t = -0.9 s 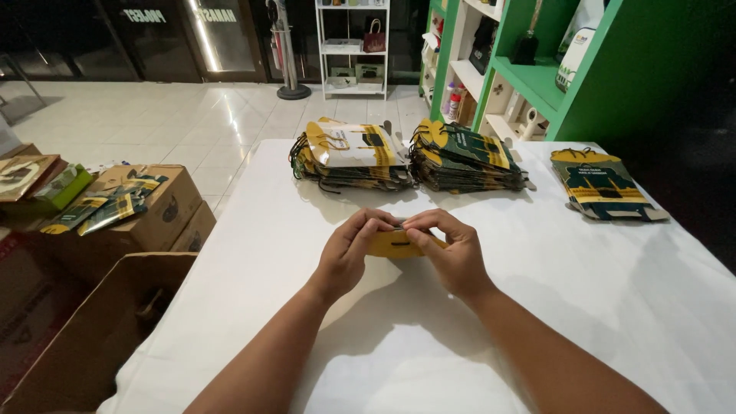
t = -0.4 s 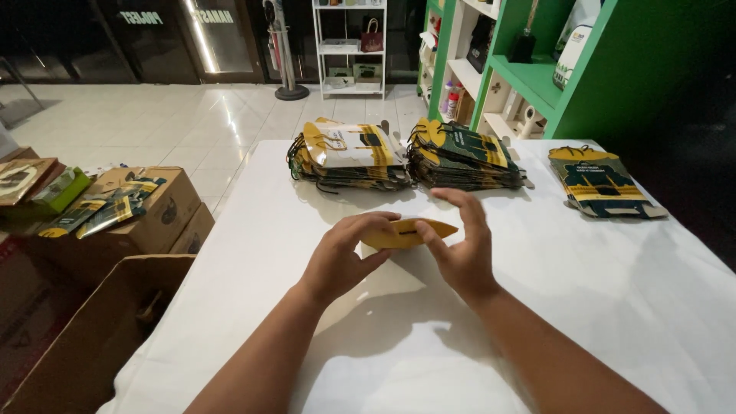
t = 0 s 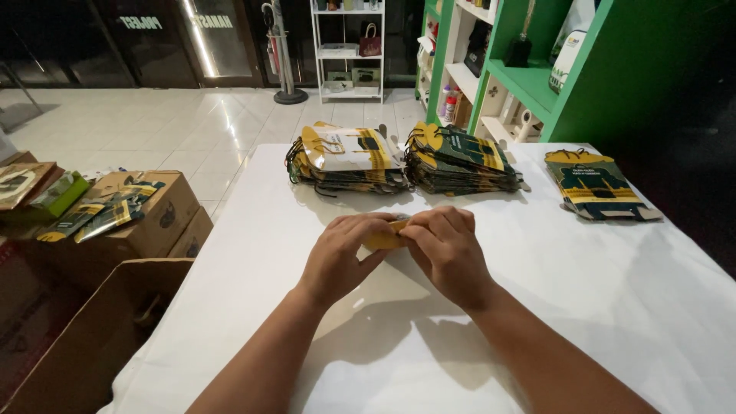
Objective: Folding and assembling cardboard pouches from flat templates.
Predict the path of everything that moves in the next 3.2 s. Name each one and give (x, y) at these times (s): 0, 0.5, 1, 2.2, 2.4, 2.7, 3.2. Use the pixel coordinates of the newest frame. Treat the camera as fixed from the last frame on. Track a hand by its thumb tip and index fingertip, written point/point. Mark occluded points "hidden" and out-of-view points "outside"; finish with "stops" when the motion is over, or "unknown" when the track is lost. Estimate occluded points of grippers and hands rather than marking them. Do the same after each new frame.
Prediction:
green and yellow cardboard pouch: (389, 236) (397, 241) (393, 232) (377, 222) (379, 224) (401, 213) (353, 210)
left hand: (386, 250)/(391, 231) (393, 256)/(390, 241) (382, 235)/(359, 197) (368, 222)/(371, 207) (366, 220)/(370, 204) (396, 246)/(389, 220) (345, 245)/(334, 216)
right hand: (403, 233)/(404, 235) (419, 238)/(416, 236) (404, 253)/(446, 175) (399, 243)/(392, 211) (394, 243)/(425, 187) (413, 222)/(423, 214) (399, 249)/(393, 233)

